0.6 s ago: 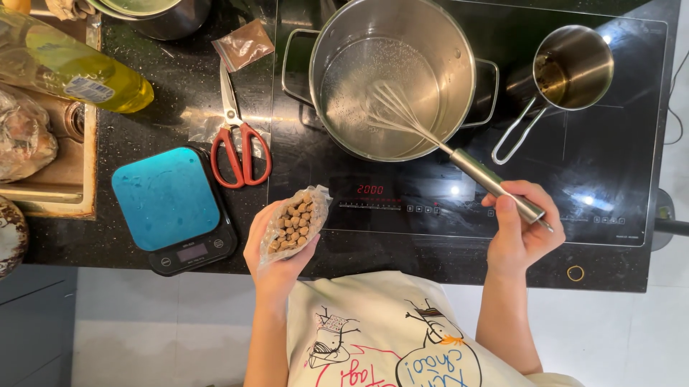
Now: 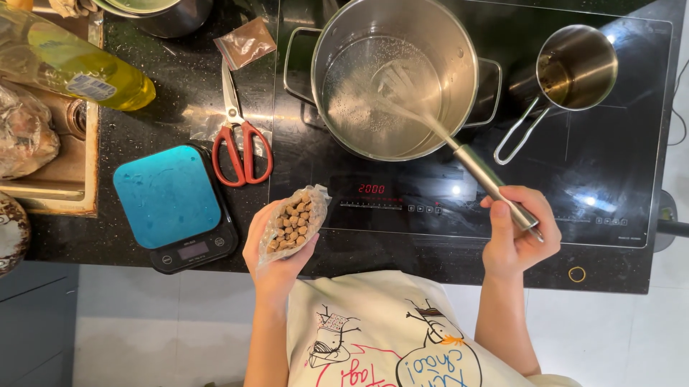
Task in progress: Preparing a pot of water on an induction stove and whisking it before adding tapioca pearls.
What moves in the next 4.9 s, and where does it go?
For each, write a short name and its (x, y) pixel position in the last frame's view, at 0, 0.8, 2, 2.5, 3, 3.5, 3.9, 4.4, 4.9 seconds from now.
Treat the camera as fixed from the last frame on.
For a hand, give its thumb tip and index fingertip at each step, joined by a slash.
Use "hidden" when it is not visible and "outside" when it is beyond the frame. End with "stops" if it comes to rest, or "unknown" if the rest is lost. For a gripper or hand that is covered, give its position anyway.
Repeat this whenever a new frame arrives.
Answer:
stainless steel whisk: (461, 153) (477, 154) (469, 155) (469, 155) (469, 154) (472, 157) (464, 161) (468, 171) (424, 164)
clear bag of tapioca pearls: (293, 225) (296, 224) (294, 223) (294, 223) (294, 222) (294, 221) (297, 214) (315, 209) (306, 214)
left hand: (317, 237)/(290, 205) (319, 235)/(294, 204) (318, 236)/(292, 203) (318, 235)/(291, 204) (318, 235)/(291, 203) (319, 234)/(292, 204) (323, 227)/(295, 197) (335, 225)/(311, 195) (329, 229)/(303, 199)
right hand: (496, 198)/(505, 190) (510, 197)/(518, 193) (503, 198)/(514, 191) (502, 197)/(513, 190) (503, 198)/(515, 191) (503, 197)/(513, 191) (499, 203)/(507, 196) (501, 216)/(509, 208) (462, 212)/(471, 204)

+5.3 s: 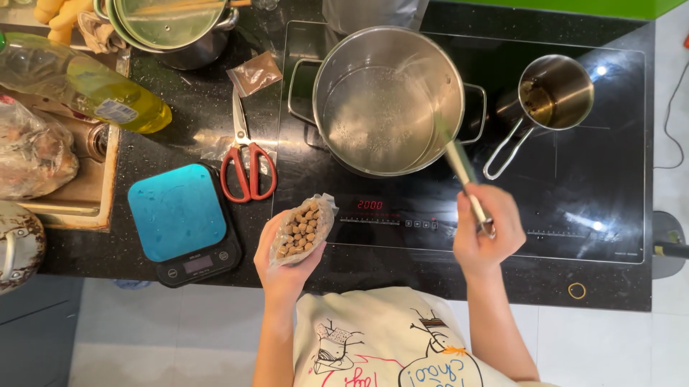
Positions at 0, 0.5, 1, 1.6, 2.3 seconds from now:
stainless steel whisk: (451, 147) (424, 148) (414, 156) (429, 167) (461, 156)
right hand: (462, 196)/(470, 191) (450, 189)/(457, 177) (452, 195)/(458, 181) (471, 204)/(476, 191) (478, 207)/(483, 195)

